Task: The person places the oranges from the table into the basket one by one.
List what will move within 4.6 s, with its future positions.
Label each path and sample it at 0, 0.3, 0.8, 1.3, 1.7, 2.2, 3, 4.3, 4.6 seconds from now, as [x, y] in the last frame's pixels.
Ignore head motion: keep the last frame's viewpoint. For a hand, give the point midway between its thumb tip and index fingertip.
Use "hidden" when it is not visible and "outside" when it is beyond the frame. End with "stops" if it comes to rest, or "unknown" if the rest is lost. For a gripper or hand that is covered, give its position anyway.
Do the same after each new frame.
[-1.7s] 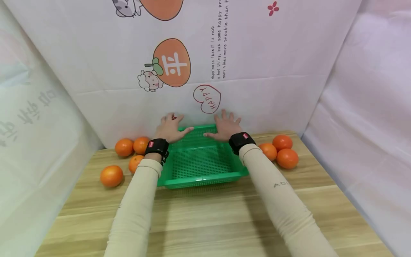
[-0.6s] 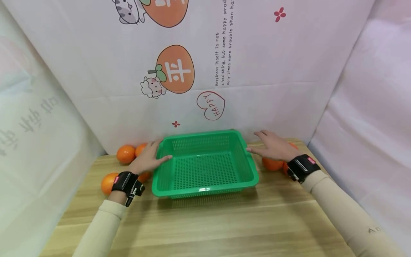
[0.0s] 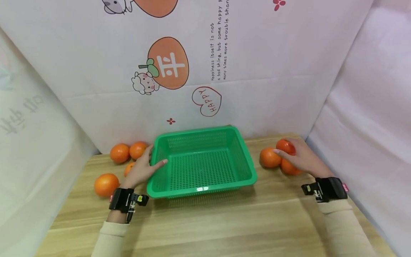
orange: [291, 165] [291, 165] [291, 165] [291, 165] [291, 165] [293, 164] [295, 165] [292, 154] [277, 150]
left hand: [165, 151] [161, 151] [158, 151] [162, 157] [165, 159] stops
right hand: [280, 152] [290, 146] [299, 152] [296, 156] [292, 158] [293, 160] [291, 168] [285, 156] [273, 151]

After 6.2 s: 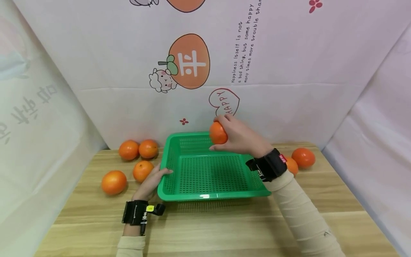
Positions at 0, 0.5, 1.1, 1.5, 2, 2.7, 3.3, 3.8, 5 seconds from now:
orange: [220, 133] [207, 135] [197, 140] [189, 145] [187, 151] [185, 155] [185, 160] [185, 165] [185, 165]
right hand: [216, 137] [204, 140] [195, 145] [188, 151] [186, 156] [183, 159] [181, 161] [188, 155] [214, 148]

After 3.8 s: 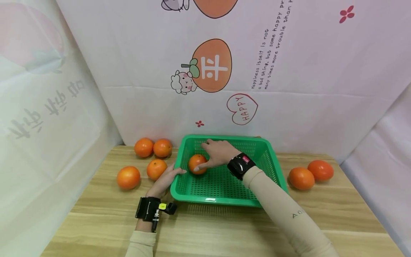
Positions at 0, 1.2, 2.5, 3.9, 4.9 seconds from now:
right hand: [202, 157] [230, 152] [271, 156] [293, 170] [288, 177]

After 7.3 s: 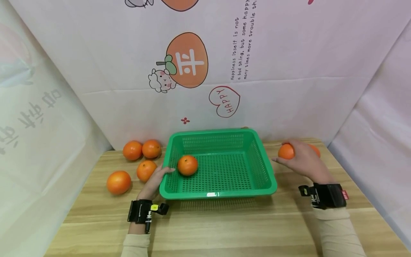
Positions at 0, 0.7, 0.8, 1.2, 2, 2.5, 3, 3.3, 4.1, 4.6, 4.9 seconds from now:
orange: [288, 153] [285, 150] [283, 150] [275, 151] [251, 148] [231, 149] [214, 151] [207, 155] [195, 171] [188, 179] [187, 180]
right hand: [282, 153] [279, 149] [276, 149] [267, 151] [244, 150] [224, 154] [209, 158] [202, 161] [190, 178] [185, 186] [183, 186]

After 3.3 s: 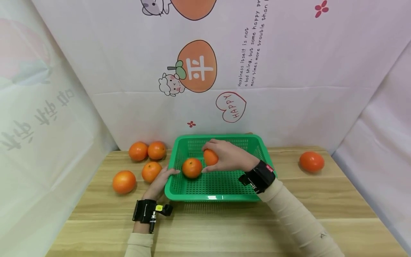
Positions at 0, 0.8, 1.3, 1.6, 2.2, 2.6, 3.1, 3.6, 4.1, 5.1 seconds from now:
orange: [213, 158] [200, 173] [193, 180] [192, 181] [190, 182] [192, 185] [196, 186] stops
right hand: [207, 164] [195, 179] [189, 187] [187, 187] [185, 187] [183, 187] [191, 181] [194, 172] [205, 167] [235, 157]

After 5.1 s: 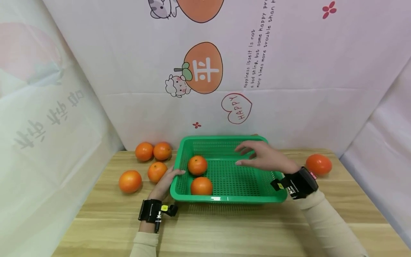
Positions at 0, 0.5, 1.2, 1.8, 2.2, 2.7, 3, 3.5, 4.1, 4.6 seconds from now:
right hand: [240, 158] [260, 154] [285, 151] [305, 148] [312, 150] [312, 155] [312, 157] [309, 160] stops

